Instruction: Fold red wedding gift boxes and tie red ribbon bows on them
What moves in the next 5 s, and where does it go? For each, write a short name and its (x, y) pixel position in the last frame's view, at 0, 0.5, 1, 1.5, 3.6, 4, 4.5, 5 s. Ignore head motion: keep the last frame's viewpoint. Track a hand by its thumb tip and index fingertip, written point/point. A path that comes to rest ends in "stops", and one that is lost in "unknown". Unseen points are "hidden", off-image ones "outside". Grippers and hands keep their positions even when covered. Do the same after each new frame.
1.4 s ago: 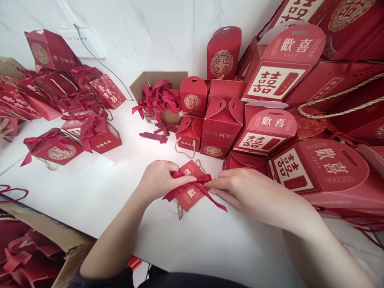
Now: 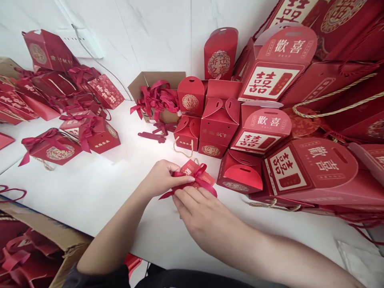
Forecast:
small red gift box with ribbon bow: (193, 179) (194, 179) (192, 185) (192, 185) (140, 158) (89, 146) stops
red gift box with window: hidden (18, 181) (18, 181) (18, 181) (83, 201) (96, 206) (151, 160) (153, 157)
left hand: (195, 180)/(170, 179) (194, 178)/(169, 178) (193, 185)/(171, 183) (193, 188)/(174, 185) (54, 197)/(43, 188) (92, 206)/(89, 194) (140, 154)/(144, 139) (137, 139)/(144, 130)
right hand: (186, 212)/(175, 198) (185, 213)/(168, 218) (205, 170)/(194, 163) (208, 166)/(206, 169) (149, 170)/(147, 157) (132, 173)/(125, 156) (165, 176)/(162, 149) (153, 178)/(160, 147)

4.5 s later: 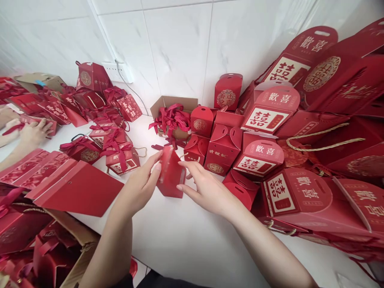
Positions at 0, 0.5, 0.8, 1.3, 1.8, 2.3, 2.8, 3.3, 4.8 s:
red gift box with window: (171, 172) (172, 170) (177, 168) (177, 168) (177, 168) (177, 168) (177, 168) (177, 168) (180, 172)
dark red handle strap with flower end: (158, 147) (158, 147) (163, 147) (159, 151) (183, 145) (201, 153) (210, 155) (208, 158) (178, 186)
left hand: (162, 166)/(164, 153) (154, 151)/(160, 144) (162, 153)/(163, 148) (161, 153)/(160, 152) (178, 155)/(174, 151) (197, 163)/(206, 158) (195, 167)/(209, 159) (196, 167)/(207, 164) unknown
right hand: (179, 186)/(178, 164) (170, 187)/(176, 162) (190, 173)/(188, 156) (203, 164)/(199, 153) (207, 163)/(210, 149) (212, 164)/(218, 162) (207, 165)/(206, 168) (206, 172)/(213, 182) (200, 181)/(194, 185)

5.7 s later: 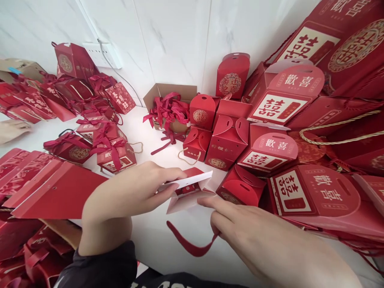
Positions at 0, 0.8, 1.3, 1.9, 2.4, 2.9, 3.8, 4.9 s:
red gift box with window: (189, 189) (181, 186) (182, 181) (188, 175) (188, 176) (190, 179) (186, 177) (195, 200)
dark red handle strap with flower end: (193, 249) (194, 258) (193, 235) (190, 259) (180, 193) (183, 162) (205, 206) (195, 172)
left hand: (177, 184)/(177, 190) (163, 176)/(153, 184) (167, 174)/(159, 186) (184, 169)/(173, 167) (189, 168)/(193, 161) (186, 169)/(184, 175) (182, 169)/(182, 173) (191, 193)/(190, 193)
right hand: (240, 228)/(216, 230) (238, 233)/(206, 230) (236, 221)/(212, 223) (227, 225)/(208, 227) (214, 187)/(203, 190) (198, 172)/(195, 175) (201, 173)/(198, 173) (198, 193)/(196, 195)

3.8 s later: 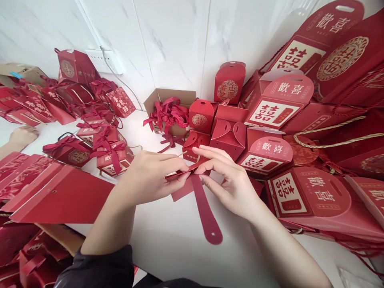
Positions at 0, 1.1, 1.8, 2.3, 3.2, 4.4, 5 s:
red gift box with window: (187, 179) (195, 202) (191, 198) (190, 199) (189, 196) (189, 198) (194, 182)
dark red handle strap with flower end: (205, 208) (195, 174) (197, 174) (192, 172) (190, 177) (189, 182) (196, 163)
left hand: (182, 171)/(182, 176) (191, 196)/(190, 196) (189, 197)/(193, 194) (189, 195)/(191, 192) (187, 190)/(183, 184) (189, 189)/(186, 179) (194, 173)/(192, 177)
right hand: (201, 175)/(198, 175) (198, 195)/(196, 197) (197, 193)/(194, 194) (203, 174)/(200, 168) (198, 178)/(193, 182) (196, 186)/(198, 190) (203, 171)/(205, 175)

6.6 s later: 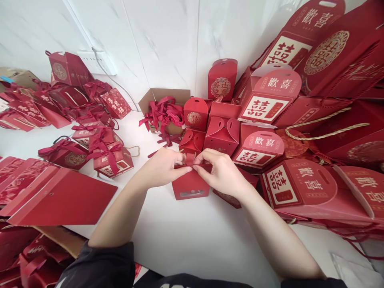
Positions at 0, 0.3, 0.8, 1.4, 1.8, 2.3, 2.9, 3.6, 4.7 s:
red gift box with window: (190, 182) (189, 182) (189, 183) (188, 183) (189, 183) (189, 184) (189, 184) (191, 183) (149, 160)
dark red handle strap with flower end: (189, 160) (189, 160) (189, 161) (187, 158) (189, 160) (190, 161) (190, 160) (193, 162) (138, 127)
left hand: (191, 169)/(184, 174) (187, 168)/(171, 168) (191, 170)/(183, 171) (186, 166)/(174, 170) (186, 168)/(179, 174) (187, 169)/(178, 173) (192, 169)/(184, 173) (194, 171)/(183, 178) (133, 146)/(111, 160)
right hand: (199, 166)/(198, 168) (199, 166)/(196, 168) (199, 168)/(197, 168) (197, 165)/(193, 168) (194, 169)/(196, 165) (193, 169)/(197, 173) (193, 169)/(194, 168) (194, 161)/(198, 164) (212, 179)/(208, 176)

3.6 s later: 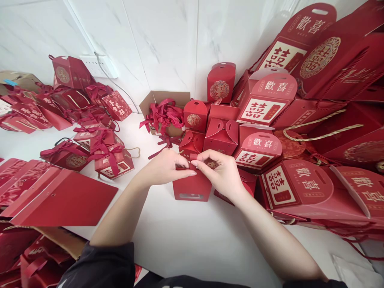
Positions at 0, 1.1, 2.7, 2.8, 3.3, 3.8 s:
red gift box with window: (191, 184) (150, 161) (112, 137) stops
dark red handle strap with flower end: (193, 162) (139, 128) hidden hidden hidden hidden
plain red gift box: (64, 199) (64, 199) (64, 199) (81, 208) (150, 180) (167, 170)
left hand: (194, 172)/(183, 179) (134, 148)/(112, 161) (94, 162)/(72, 163) (83, 182)/(60, 188) (134, 164)/(133, 171) (164, 160)/(154, 190)
right hand: (194, 162)/(197, 165) (211, 179)/(207, 177) (209, 179)/(207, 181) (208, 180)/(207, 182) (202, 187)/(201, 187) (183, 185)/(183, 180)

